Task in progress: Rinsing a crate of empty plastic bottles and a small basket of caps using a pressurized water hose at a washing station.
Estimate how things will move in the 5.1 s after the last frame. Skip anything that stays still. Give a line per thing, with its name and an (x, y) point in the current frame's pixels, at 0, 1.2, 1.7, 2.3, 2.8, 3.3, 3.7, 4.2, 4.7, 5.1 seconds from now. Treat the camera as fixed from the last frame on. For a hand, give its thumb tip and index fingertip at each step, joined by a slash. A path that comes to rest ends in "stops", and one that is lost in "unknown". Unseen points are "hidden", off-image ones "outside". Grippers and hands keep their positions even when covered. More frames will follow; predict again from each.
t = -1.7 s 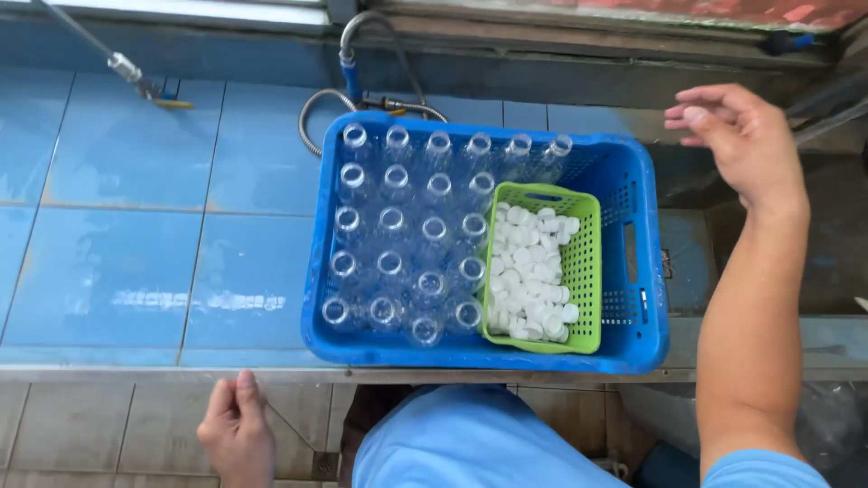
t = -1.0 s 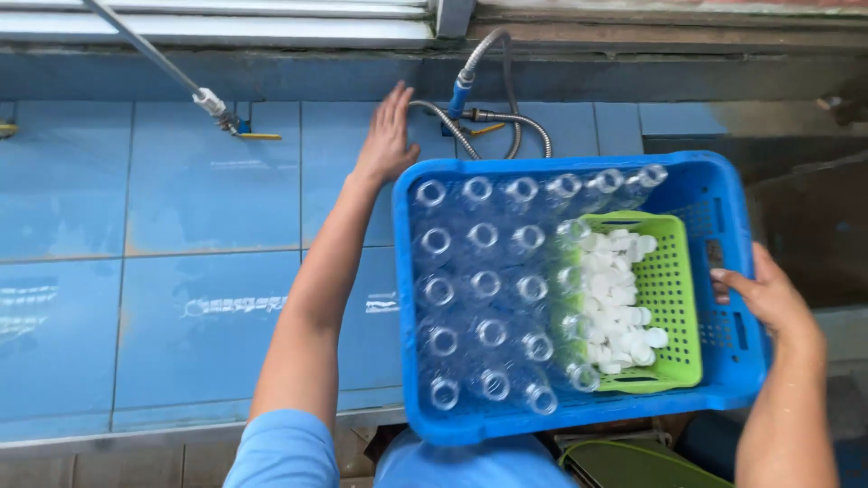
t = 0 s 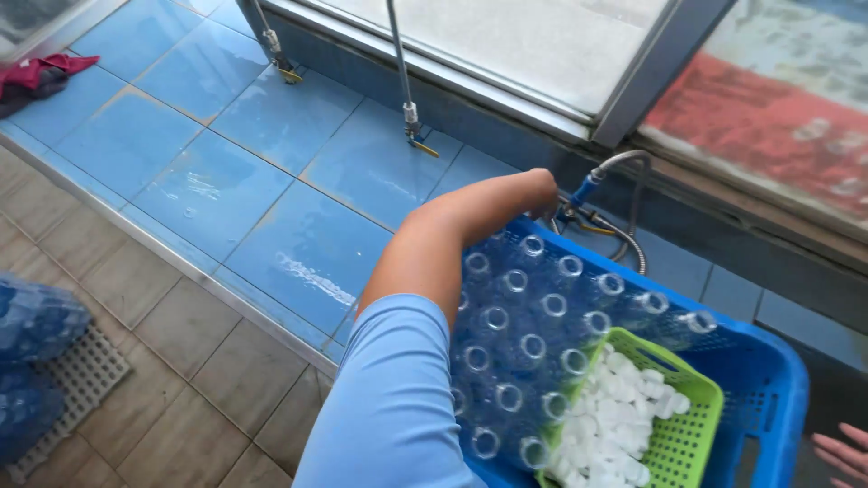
flexible metal hose with nozzle: (627, 241) outside outside outside outside (831, 398) (823, 370) (851, 364) (846, 369) (830, 358)
left hand: (526, 217)/(541, 213) outside outside outside outside (813, 329)/(792, 327) (597, 238)/(588, 228) (597, 215)/(591, 218) (595, 206)/(593, 211) (610, 211)/(606, 216)

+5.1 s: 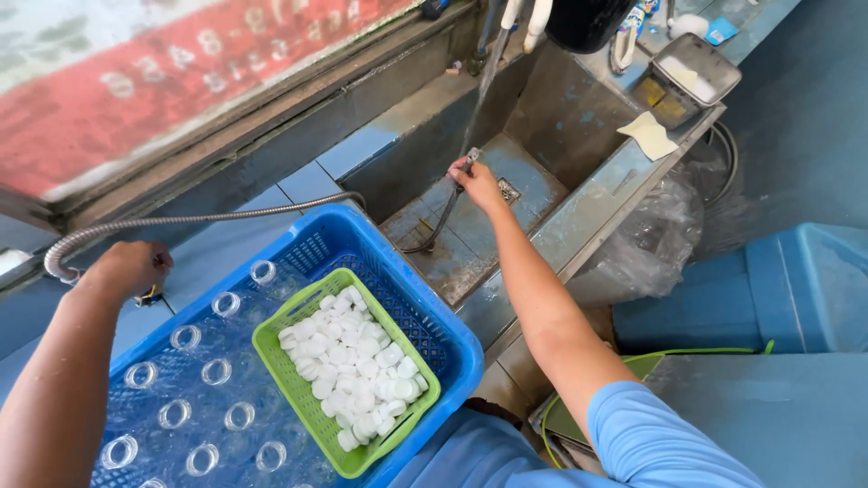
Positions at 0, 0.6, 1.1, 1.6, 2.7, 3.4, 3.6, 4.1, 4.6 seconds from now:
flexible metal hose with nozzle: (339, 198) (341, 192) (344, 181) (346, 179) (339, 179) (325, 185) (330, 185) (311, 204) (258, 222)
yellow valve lever: (152, 287) (158, 280) (167, 277) stops
left hand: (157, 266)/(168, 267) (158, 260)/(170, 258) (178, 253)/(183, 254) (180, 249)/(188, 251) (174, 253)/(185, 254) (183, 248)/(175, 251) (187, 257)/(187, 250) (184, 266)/(189, 247) (185, 267)/(188, 248)
right hand: (451, 168)/(451, 170) (456, 166)/(455, 166) (460, 172)/(460, 173) (469, 167)/(467, 169) (465, 181)/(463, 183) (477, 168)/(474, 167) (463, 184)/(463, 162) (411, 215)/(386, 198) (284, 225)/(290, 204)

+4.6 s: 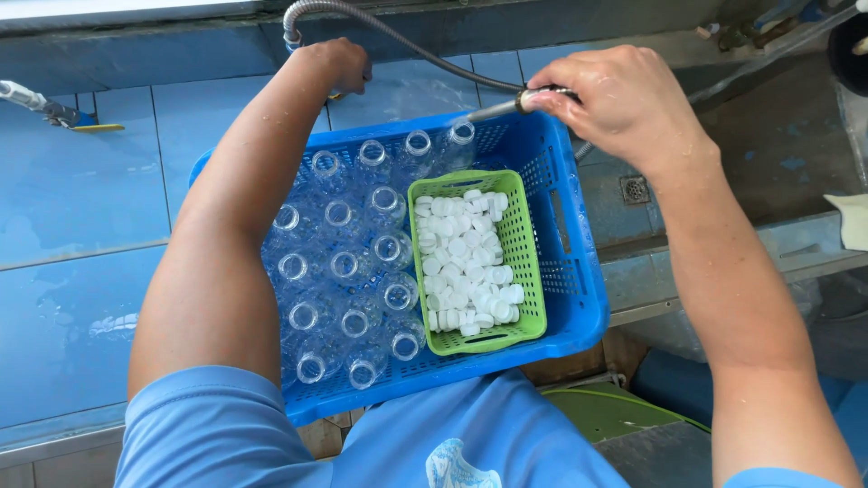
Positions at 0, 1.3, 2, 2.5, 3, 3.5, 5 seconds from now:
flexible metal hose with nozzle: (502, 85) (570, 143) (573, 146) (590, 166) (498, 171) (531, 159) (235, 204)
left hand: (360, 91)/(368, 75) (312, 112)/(310, 65) outside outside/(246, 484) outside (398, 306)/(400, 299) outside
right hand: (529, 102)/(538, 84) (533, 132)/(504, 104) (510, 145)/(481, 124) (510, 132)/(499, 106) (450, 149)/(425, 122) (555, 172)/(542, 166) (411, 125)/(409, 129)

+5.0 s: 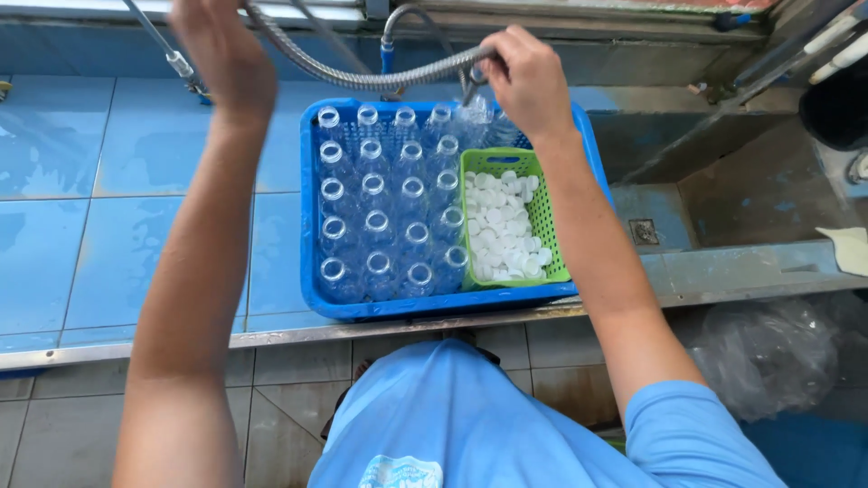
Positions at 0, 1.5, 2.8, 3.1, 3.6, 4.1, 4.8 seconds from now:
flexible metal hose with nozzle: (366, 83) (422, 301) (397, 329) (400, 324) (403, 310) (401, 316) (397, 312)
left hand: outside (404, 310)/(402, 300) (374, 344)/(379, 325) (376, 337)/(380, 318) (376, 321)/(379, 301) (376, 327)/(383, 310) (381, 320)/(388, 305)
right hand: (486, 57)/(485, 58) (436, 112)/(438, 98) (448, 142)/(455, 126) (446, 148)/(456, 129) (441, 156)/(453, 126) (450, 144)/(456, 129) (447, 181)/(447, 166)

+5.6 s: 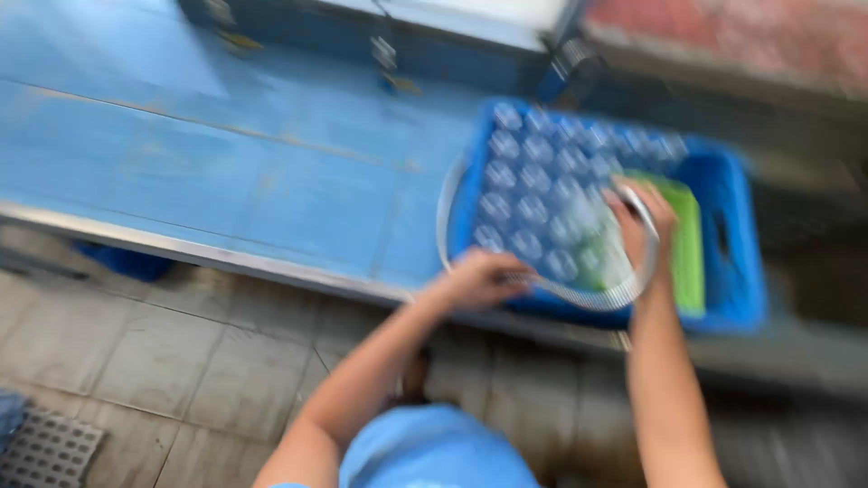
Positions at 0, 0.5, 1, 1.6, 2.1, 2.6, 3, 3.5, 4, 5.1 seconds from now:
flexible metal hose with nozzle: (563, 293) (571, 291) (552, 298) (539, 310) (553, 299) (547, 310) (536, 316) (532, 322) stops
left hand: (527, 290)/(534, 274) (529, 283)/(534, 273) (527, 285)/(535, 279) (523, 300)/(526, 297) (519, 285)/(531, 280) (521, 288)/(531, 284) (518, 301)/(530, 298) (518, 310)/(526, 304) stops
right hand: (604, 196)/(612, 184) (661, 191)/(662, 183) (624, 211)/(628, 205) (603, 215)/(607, 211) (680, 239)/(680, 236) (620, 250)/(624, 242) (600, 249)/(603, 246) (602, 249)/(607, 247) (593, 251)/(599, 249) (569, 248)/(571, 245)

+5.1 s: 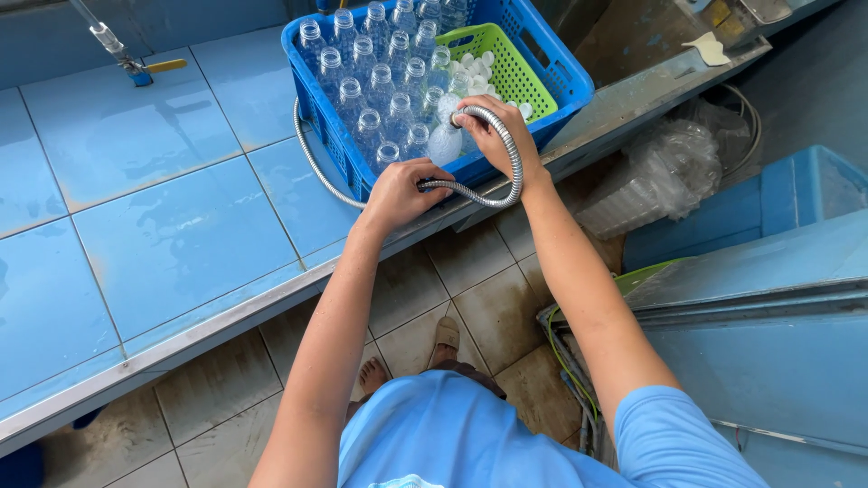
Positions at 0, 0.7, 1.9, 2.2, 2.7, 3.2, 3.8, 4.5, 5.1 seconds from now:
flexible metal hose with nozzle: (468, 192) (459, 189) (295, 122) (297, 99) (332, 64) (328, 61) (312, 34) (324, 39) (327, 39)
left hand: (447, 190)/(454, 178) (448, 187)/(454, 176) (324, 183)/(335, 182) (335, 145)/(341, 145) (350, 126)/(332, 116) (352, 125)/(334, 116) (348, 114)/(329, 105) (346, 114)/(327, 106) (340, 118)/(318, 101)
right hand: (456, 109)/(456, 106) (423, 107)/(422, 101) (401, 124)/(406, 114) (397, 115)/(398, 112) (392, 137)/(399, 136) (392, 134)/(398, 132) (380, 91)/(387, 88) (378, 116)/(387, 112) (425, 58)/(432, 57)

